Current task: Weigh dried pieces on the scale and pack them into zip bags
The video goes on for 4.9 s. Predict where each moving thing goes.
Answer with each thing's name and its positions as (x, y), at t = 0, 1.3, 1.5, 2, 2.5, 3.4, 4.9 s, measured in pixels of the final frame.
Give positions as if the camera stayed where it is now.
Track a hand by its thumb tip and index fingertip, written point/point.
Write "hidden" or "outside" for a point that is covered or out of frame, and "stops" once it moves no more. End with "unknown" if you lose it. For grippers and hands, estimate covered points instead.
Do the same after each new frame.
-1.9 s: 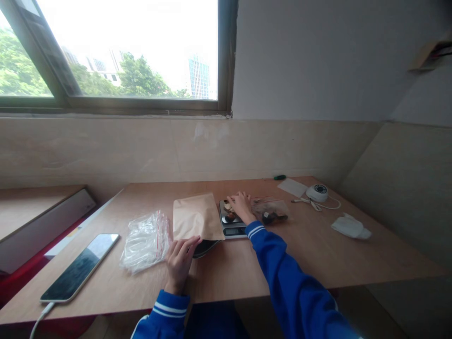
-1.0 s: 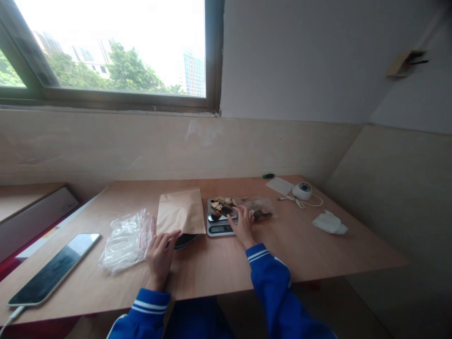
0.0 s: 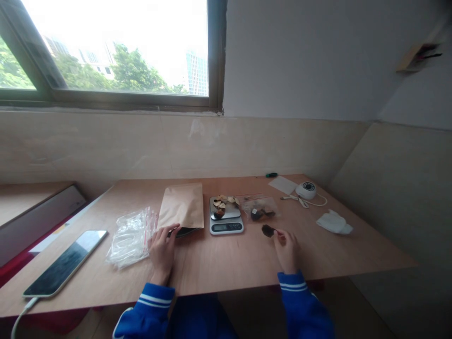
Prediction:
clear zip bag: hidden (151, 214) (182, 218) (189, 212) (193, 216) (222, 214) (210, 232)
clear zip bag: hidden (150, 212) (180, 216) (187, 210) (190, 213) (167, 217) (163, 216)
left hand: (177, 230)/(177, 227) (153, 233)/(149, 232) (179, 243)/(179, 238) (200, 236)/(200, 224) (201, 235)/(199, 221) (177, 233)/(183, 227) (199, 236)/(203, 233)
right hand: (275, 232)/(274, 233) (256, 239)/(251, 235) (202, 247)/(199, 234) (205, 228)/(197, 224) (206, 233)/(197, 231) (233, 228)/(228, 225) (225, 230)/(218, 228)

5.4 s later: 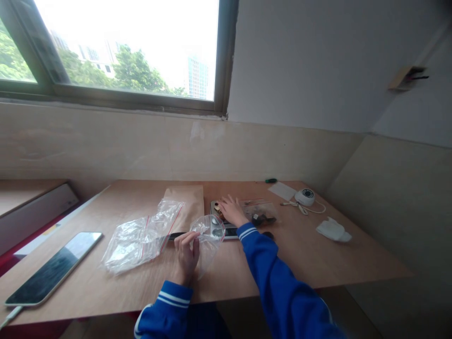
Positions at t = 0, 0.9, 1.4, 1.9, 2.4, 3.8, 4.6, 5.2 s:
left hand: (195, 238)/(197, 234) (195, 237)/(197, 233) (188, 238)/(188, 235) (188, 238)/(188, 234) (189, 236)/(189, 233) (187, 236)/(187, 233) stops
right hand: (220, 205)/(217, 202) (235, 205)/(231, 200) (231, 206)/(231, 201) (225, 208)/(221, 208) (220, 204)/(217, 202) (251, 225)/(243, 224) (262, 238)/(253, 235) (263, 239)/(254, 239)

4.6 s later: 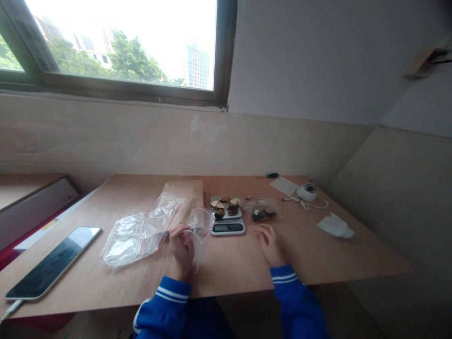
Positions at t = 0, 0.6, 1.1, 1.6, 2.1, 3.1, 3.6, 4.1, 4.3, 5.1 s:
curled brown dried peel piece: (220, 213) (220, 213) (220, 213) (220, 213) (220, 213) (220, 209) (223, 210) (232, 198) (216, 212) hidden
right hand: (262, 233)/(253, 230) (263, 235)/(254, 234) (258, 232)/(251, 228) (231, 214)/(228, 203) (237, 207)/(231, 204) (217, 212)/(214, 201) (220, 211)/(217, 207) (227, 198)/(227, 193) (220, 201)/(218, 192) (222, 204)/(221, 203)

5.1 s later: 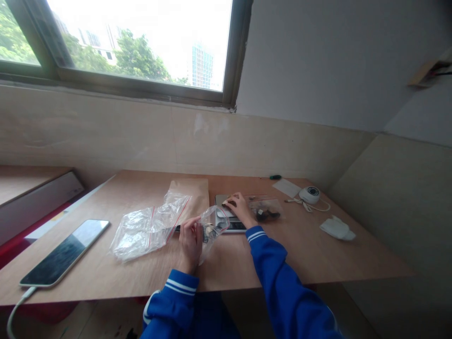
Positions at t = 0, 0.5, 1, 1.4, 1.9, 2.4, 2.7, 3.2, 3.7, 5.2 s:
clear zip bag: (213, 231) (212, 230) (209, 230) (213, 231) (213, 231) (217, 229) (223, 236) (226, 238) stops
bunch of pale dried peel pieces: (232, 202) (236, 200) (227, 216) (217, 221) (208, 223) (216, 230) (221, 237) (227, 241) stops
left hand: (198, 225)/(198, 219) (198, 224)/(198, 219) (197, 224)/(196, 218) (202, 227)/(201, 222) (195, 228)/(192, 223) (199, 224)/(195, 213) (205, 225)/(207, 225) (206, 222)/(208, 221) (211, 224)/(209, 232) (208, 224)/(207, 223)
right hand: (227, 202)/(226, 202) (238, 196)/(237, 198) (230, 210)/(226, 212) (219, 211)/(216, 213) (212, 238)/(226, 217) (239, 225)/(234, 218) (239, 228)/(232, 226) (250, 229)/(241, 228) (252, 227)/(245, 226) (250, 225)/(246, 224)

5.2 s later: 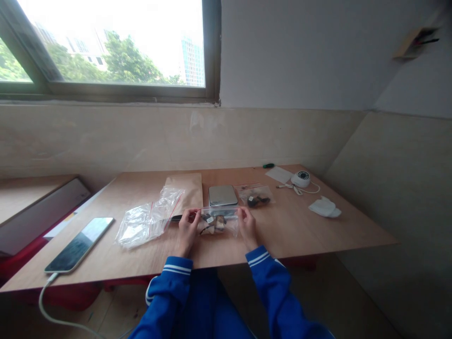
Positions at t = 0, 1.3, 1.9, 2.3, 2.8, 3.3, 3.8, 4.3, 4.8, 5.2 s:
left hand: (200, 212)/(200, 212) (204, 213)/(203, 213) (204, 214)/(205, 214) (205, 215)/(205, 215) (207, 215)/(207, 216) (207, 216)/(207, 218) (210, 218)/(210, 220) (207, 219)/(207, 218) stops
right hand: (239, 210)/(236, 210) (234, 212)/(232, 213) (234, 212)/(233, 212) (231, 216)/(231, 215) (229, 217)/(229, 218) (226, 219)/(227, 218) (225, 219)/(225, 221) (210, 218)/(211, 219) (213, 215)/(211, 219) (210, 218)/(211, 217)

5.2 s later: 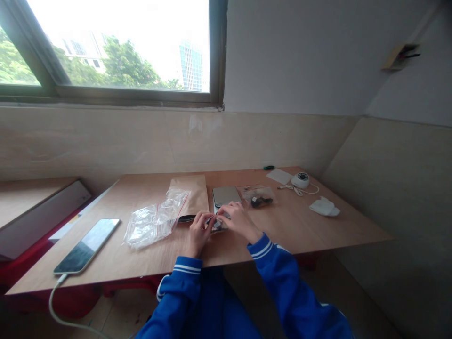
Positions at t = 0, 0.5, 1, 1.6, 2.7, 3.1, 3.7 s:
clear zip bag: (218, 225) (218, 226) (218, 225) (220, 225) (227, 225) (231, 234) (261, 207)
bunch of pale dried peel pieces: (218, 227) (217, 227) (217, 227) (220, 227) (226, 227) (231, 235) (261, 209)
left hand: (213, 219)/(214, 218) (213, 219)/(214, 219) (211, 218)/(211, 218) (214, 219)/(214, 218) (212, 218)/(215, 217) (217, 222)/(218, 228) (217, 221)/(217, 232)
right hand: (217, 217)/(218, 216) (220, 214)/(218, 216) (216, 216)/(216, 215) (223, 217)/(222, 221) (237, 216)/(235, 220) (244, 223)/(242, 228) (272, 210)/(272, 201)

